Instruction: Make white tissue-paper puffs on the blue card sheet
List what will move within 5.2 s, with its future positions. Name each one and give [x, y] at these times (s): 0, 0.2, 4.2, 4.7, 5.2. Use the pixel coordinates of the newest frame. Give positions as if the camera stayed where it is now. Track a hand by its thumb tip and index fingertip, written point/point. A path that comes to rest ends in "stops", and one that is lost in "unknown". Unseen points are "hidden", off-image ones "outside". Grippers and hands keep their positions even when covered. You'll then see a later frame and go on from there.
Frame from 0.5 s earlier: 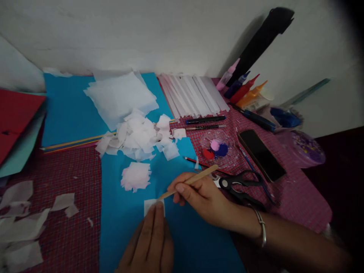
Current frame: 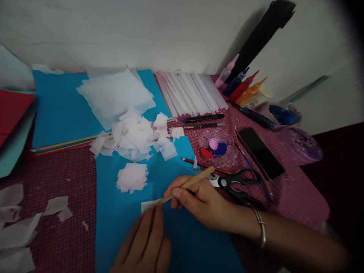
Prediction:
flat wooden craft stick: [186, 185] [186, 185] [185, 184] [184, 185] [189, 205]
long white tissue strip: hidden [148, 207] hidden hidden [156, 240]
right hand: [175, 191]/[173, 209] [175, 192]/[174, 210] [174, 189]/[173, 206] [173, 192]/[165, 197] [178, 210]/[168, 212]

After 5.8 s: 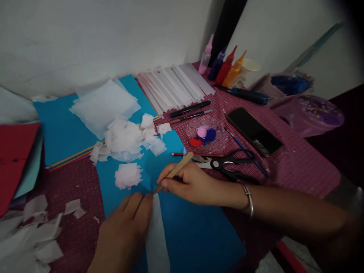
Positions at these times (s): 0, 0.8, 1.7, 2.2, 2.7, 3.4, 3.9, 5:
flat wooden craft stick: [173, 172] [172, 171] [172, 179] [173, 177] [177, 173] [181, 183] [186, 180] [209, 146]
long white tissue strip: [158, 237] [160, 246] [149, 254] [149, 249] [148, 251] [147, 265] [148, 259] [134, 197]
left hand: [146, 204]/[150, 204] [148, 223]/[152, 217] [145, 219]/[149, 210] [145, 217]/[149, 210] [139, 219]/[145, 214] [147, 224]/[155, 216] [149, 224]/[148, 229] [108, 223]/[99, 195]
right hand: [165, 182]/[160, 185] [165, 181]/[160, 186] [164, 193]/[159, 195] [165, 189]/[161, 192] [161, 185]/[166, 183] [154, 208]/[151, 212] [159, 201]/[158, 201] [192, 146]/[186, 146]

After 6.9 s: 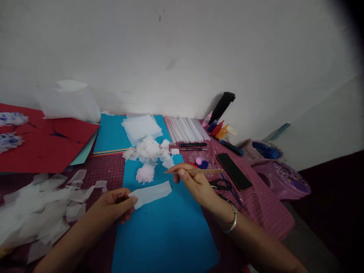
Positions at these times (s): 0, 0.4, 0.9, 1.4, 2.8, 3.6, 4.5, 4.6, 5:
flat wooden craft stick: [195, 171] [179, 202] [176, 205] [182, 207] [177, 208] [173, 205] [174, 202] [174, 202] [180, 203]
long white tissue strip: [151, 194] [147, 203] [149, 206] [152, 209] [152, 212] [153, 211] stops
left hand: [142, 199]/[131, 207] [147, 205]/[142, 216] [150, 214]/[146, 214] [155, 214]/[151, 220] [155, 218]/[148, 225] [156, 218]/[150, 225] [155, 212]/[157, 224] stops
right hand: [180, 169]/[169, 170] [153, 206]/[150, 205] [150, 215]/[151, 206] [153, 211]/[156, 205] [154, 214]/[156, 209] [156, 210]/[156, 206] [157, 206]/[157, 204] stops

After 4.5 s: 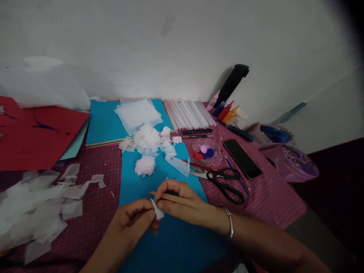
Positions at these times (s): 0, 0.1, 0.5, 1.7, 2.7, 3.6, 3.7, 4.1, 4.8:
flat wooden craft stick: [177, 199] [177, 200] [184, 199] [185, 197] [178, 174] [177, 173] [176, 173] [176, 173] [175, 176]
left hand: [156, 210]/[159, 222] [156, 210]/[159, 222] [157, 210]/[156, 221] [161, 210]/[153, 218] [161, 211]/[159, 210] [157, 206]/[159, 212] stops
right hand: [158, 205]/[158, 201] [157, 205]/[158, 201] [159, 203]/[160, 199] [159, 200]/[156, 205] [165, 193]/[164, 193] stops

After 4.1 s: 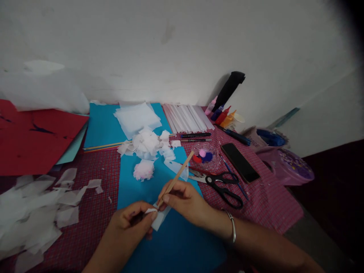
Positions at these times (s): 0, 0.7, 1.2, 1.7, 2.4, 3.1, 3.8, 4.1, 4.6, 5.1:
long white tissue strip: [158, 218] [157, 220] [157, 219] [156, 220] [156, 217] [161, 217] [161, 227] [161, 230] stops

